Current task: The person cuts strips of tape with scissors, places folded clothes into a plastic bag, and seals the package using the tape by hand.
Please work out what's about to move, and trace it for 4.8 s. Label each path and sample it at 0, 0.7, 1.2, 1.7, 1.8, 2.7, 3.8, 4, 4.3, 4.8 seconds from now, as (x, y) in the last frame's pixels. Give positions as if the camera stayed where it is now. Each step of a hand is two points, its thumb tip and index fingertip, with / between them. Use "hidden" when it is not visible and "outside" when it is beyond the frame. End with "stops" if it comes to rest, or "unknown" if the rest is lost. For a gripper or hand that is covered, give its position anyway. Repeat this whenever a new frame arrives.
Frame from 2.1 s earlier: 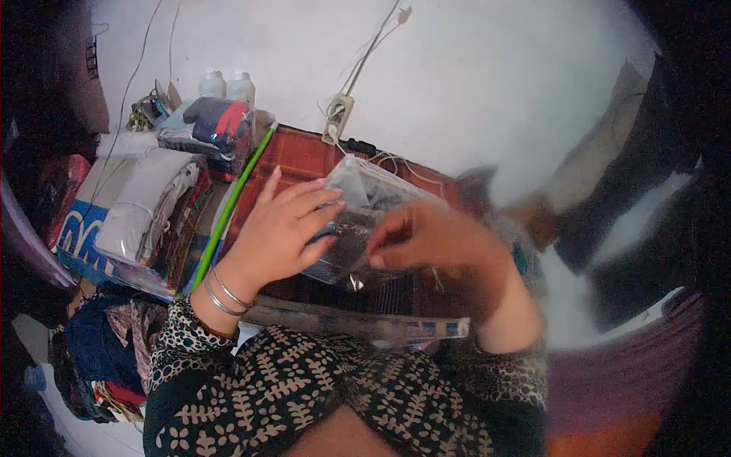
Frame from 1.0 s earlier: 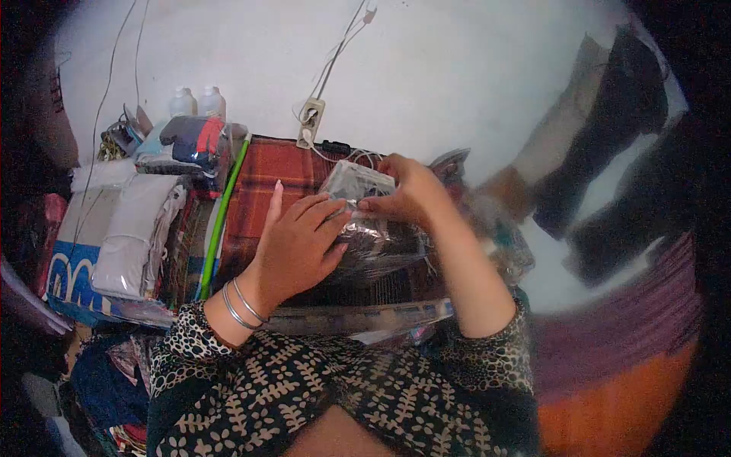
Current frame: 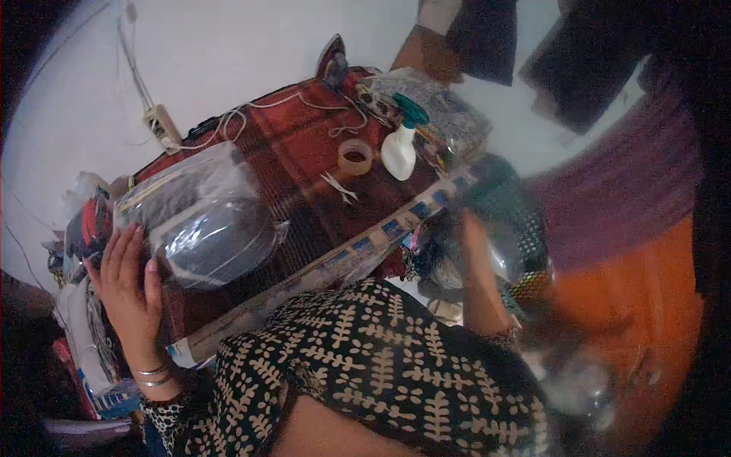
clear plastic bag of folded clothes: (200, 223) (189, 227) (185, 219) (210, 198) (207, 193) (224, 213) (241, 240) (230, 235) (212, 200) (249, 207)
strip of clear tape: hidden (430, 194) (361, 184) (176, 176) (177, 177) (183, 197) hidden hidden hidden hidden
left hand: (149, 263)/(141, 231) (124, 271)/(115, 238) (151, 272)/(130, 238) (201, 267)/(177, 222) (201, 268)/(176, 221) (197, 284)/(177, 241) (174, 250)/(216, 252) (169, 231)/(207, 233) (135, 234)/(162, 214) (182, 234)/(193, 213)
right hand: (462, 206)/(459, 211) (436, 211)/(438, 213) (319, 194)/(317, 182) (175, 176)/(181, 162) (177, 173)/(182, 158) (182, 204)/(173, 180) (300, 170)/(285, 203) (272, 171)/(281, 196) (257, 171)/(286, 134) (295, 235)/(312, 181)

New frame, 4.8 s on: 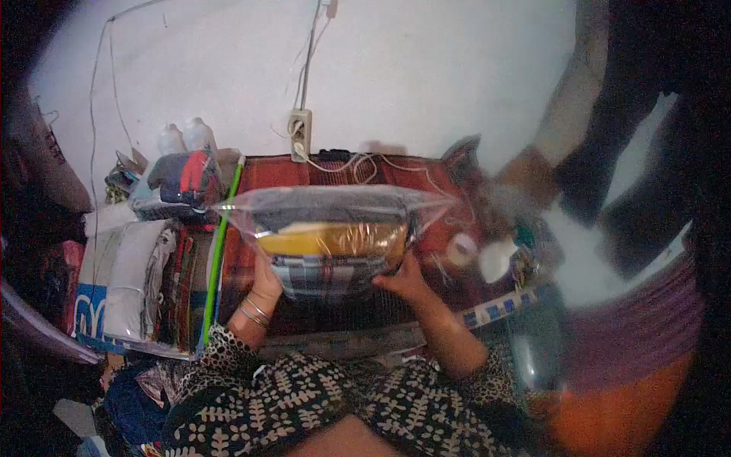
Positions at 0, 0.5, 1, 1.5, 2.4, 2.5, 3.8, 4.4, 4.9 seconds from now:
clear plastic bag of folded clothes: (331, 243) (352, 251) (314, 230) (305, 217) (298, 230) (298, 230) (308, 239) (294, 240) (316, 247)
left hand: (257, 245)/(271, 231) (344, 281)/(349, 221) (382, 262)/(374, 200) (404, 252)/(399, 197) (393, 270)/(382, 216) (388, 274)/(377, 218) (300, 262)/(298, 212) (270, 249)/(271, 205) (295, 260)/(298, 216)
right hand: (369, 279)/(392, 237) (377, 264)/(383, 214) (398, 233)/(409, 198) (414, 210)/(413, 171) (386, 258)/(378, 210) (385, 260)/(376, 213) (549, 326)/(542, 330) (518, 330)/(512, 334) (519, 332)/(515, 333)

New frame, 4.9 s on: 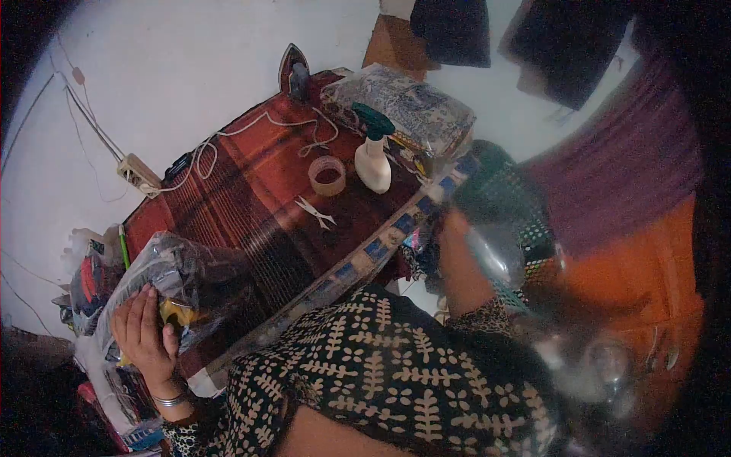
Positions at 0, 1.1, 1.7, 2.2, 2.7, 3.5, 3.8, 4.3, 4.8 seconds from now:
clear plastic bag of folded clothes: (174, 299) (141, 314) (157, 299) (166, 298) (160, 299) (148, 299) (146, 287) (128, 294) (116, 307)
strip of clear tape: hidden (287, 290) (205, 240) (202, 243) (186, 234) hidden hidden hidden hidden
left hand: (167, 322)/(147, 290) (164, 314)/(146, 276) (200, 293)/(174, 244) (197, 296)/(169, 248) (178, 292)/(141, 246) (170, 304)/(145, 289) (108, 314)/(81, 312) (88, 322)/(89, 294) (88, 322)/(60, 303)
right hand: (450, 201)/(447, 203) (298, 282)/(287, 272) (203, 241)/(205, 226) (209, 257)/(200, 230) (188, 248)/(174, 209) (191, 284)/(160, 243) (160, 270)/(127, 243) (126, 314)/(87, 304) (126, 322)/(81, 304)

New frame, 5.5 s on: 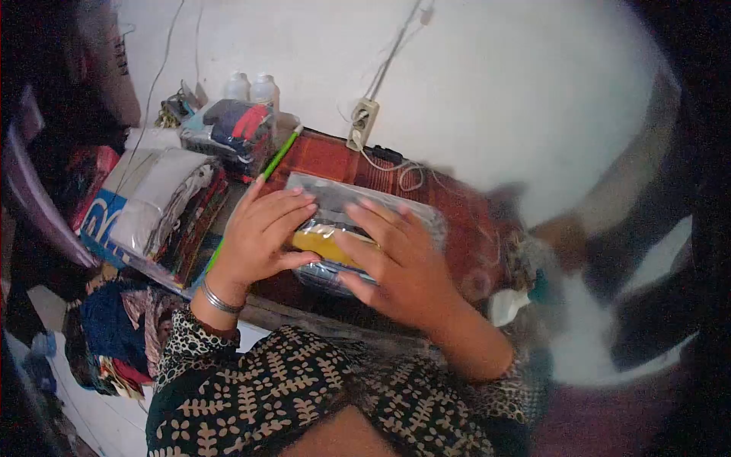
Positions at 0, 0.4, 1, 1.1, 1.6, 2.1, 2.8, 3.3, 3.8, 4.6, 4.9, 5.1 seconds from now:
clear plastic bag of folded clothes: (356, 234) (347, 241) (310, 237) (312, 235) (364, 251) (417, 275) (422, 276) (421, 278) (423, 265) (411, 258) stops
roll of packing tape: (480, 282) (480, 282) (480, 282) (480, 282) (480, 282) (480, 282) (480, 282) (480, 282) (480, 282) (507, 292) (507, 288) (525, 316)
strip of clear tape: hidden hidden (492, 346) (490, 343) (467, 325) (398, 273) (405, 264) (404, 251) hidden hidden hidden hidden
left hand: (315, 259)/(312, 207) (301, 260)/(296, 216) (255, 235)/(250, 199) (256, 232)/(251, 195) (317, 264)/(315, 225) (389, 293)/(404, 258) (400, 305)/(409, 269) (399, 305)/(408, 264) (386, 266)/(394, 238) (507, 351)/(520, 340) (507, 332)/(512, 312) (517, 322)/(512, 308)
right hand: (353, 274)/(349, 232) (534, 363)/(528, 365) (495, 352)/(493, 355) (498, 355)/(499, 358) (512, 317)/(511, 313) (410, 281)/(412, 272) (407, 282)/(416, 262) (410, 249)/(425, 226) (453, 306)/(490, 280) (493, 287)/(499, 283) (496, 304)/(498, 299) (502, 336)/(507, 322)

